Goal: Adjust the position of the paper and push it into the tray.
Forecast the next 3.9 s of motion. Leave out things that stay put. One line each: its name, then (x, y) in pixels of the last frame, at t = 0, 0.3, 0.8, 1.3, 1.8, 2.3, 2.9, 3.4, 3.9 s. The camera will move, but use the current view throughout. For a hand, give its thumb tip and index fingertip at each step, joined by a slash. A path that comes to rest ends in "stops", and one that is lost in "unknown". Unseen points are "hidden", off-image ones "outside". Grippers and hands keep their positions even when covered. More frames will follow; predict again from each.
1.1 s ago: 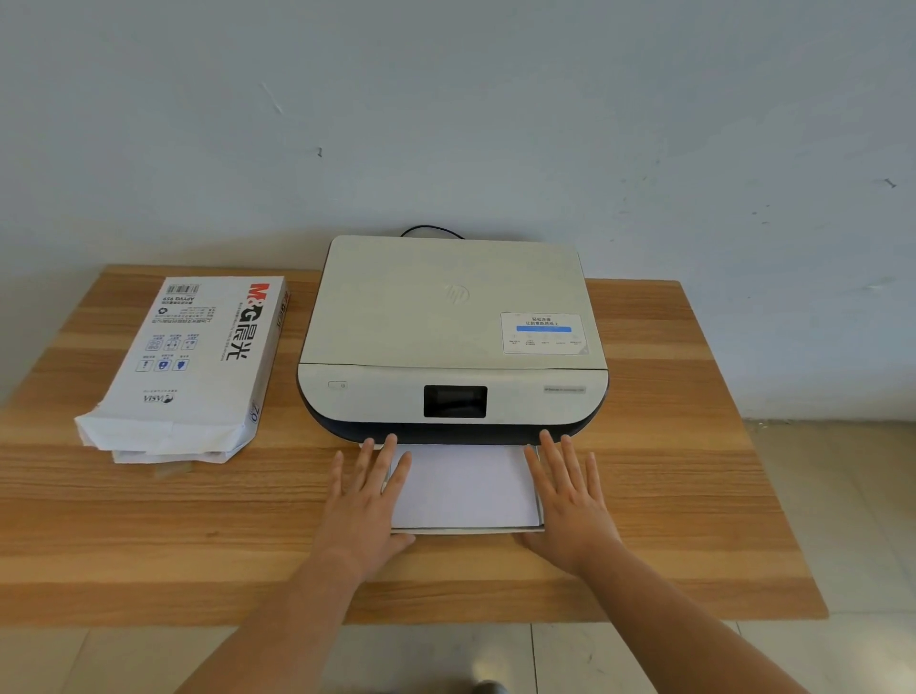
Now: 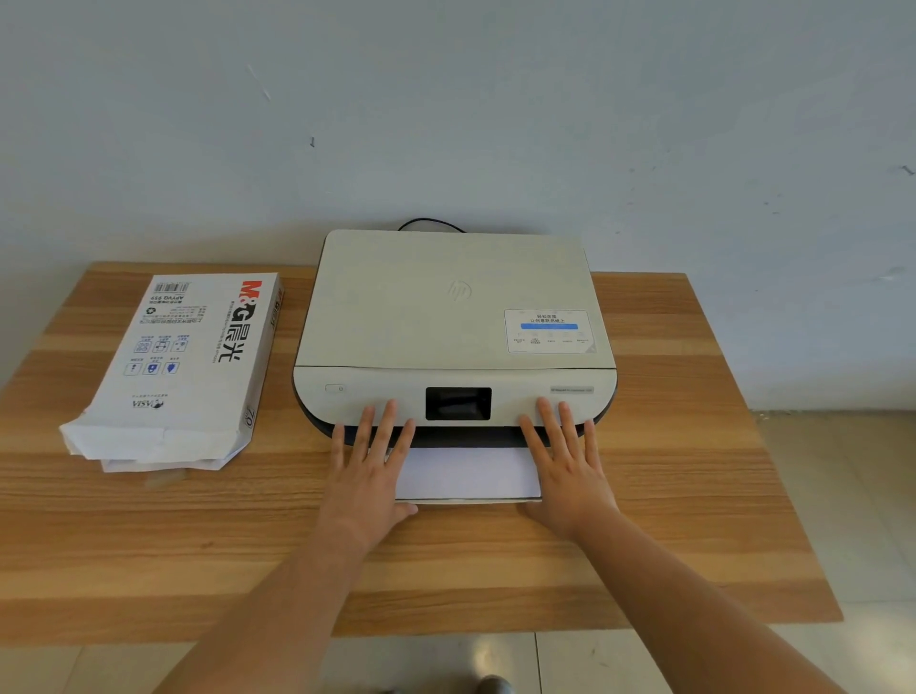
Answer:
printer paper tray with white paper: (465, 478) (465, 470) (464, 464) (466, 460) (465, 458) (465, 454) stops
left hand: (420, 501)/(406, 413) (420, 485)/(406, 399) (418, 477)/(404, 393) (414, 474)/(404, 394) (414, 469)/(404, 397) (412, 467)/(404, 396) (396, 462)/(404, 394) (393, 459)/(402, 391) (438, 455)/(409, 396)
right hand: (520, 497)/(528, 412) (524, 486)/(525, 401) (526, 477)/(523, 396) (524, 476)/(524, 397) (523, 472)/(524, 397) (522, 463)/(524, 397) (520, 455)/(523, 395) (521, 454)/(523, 392) (520, 463)/(521, 398)

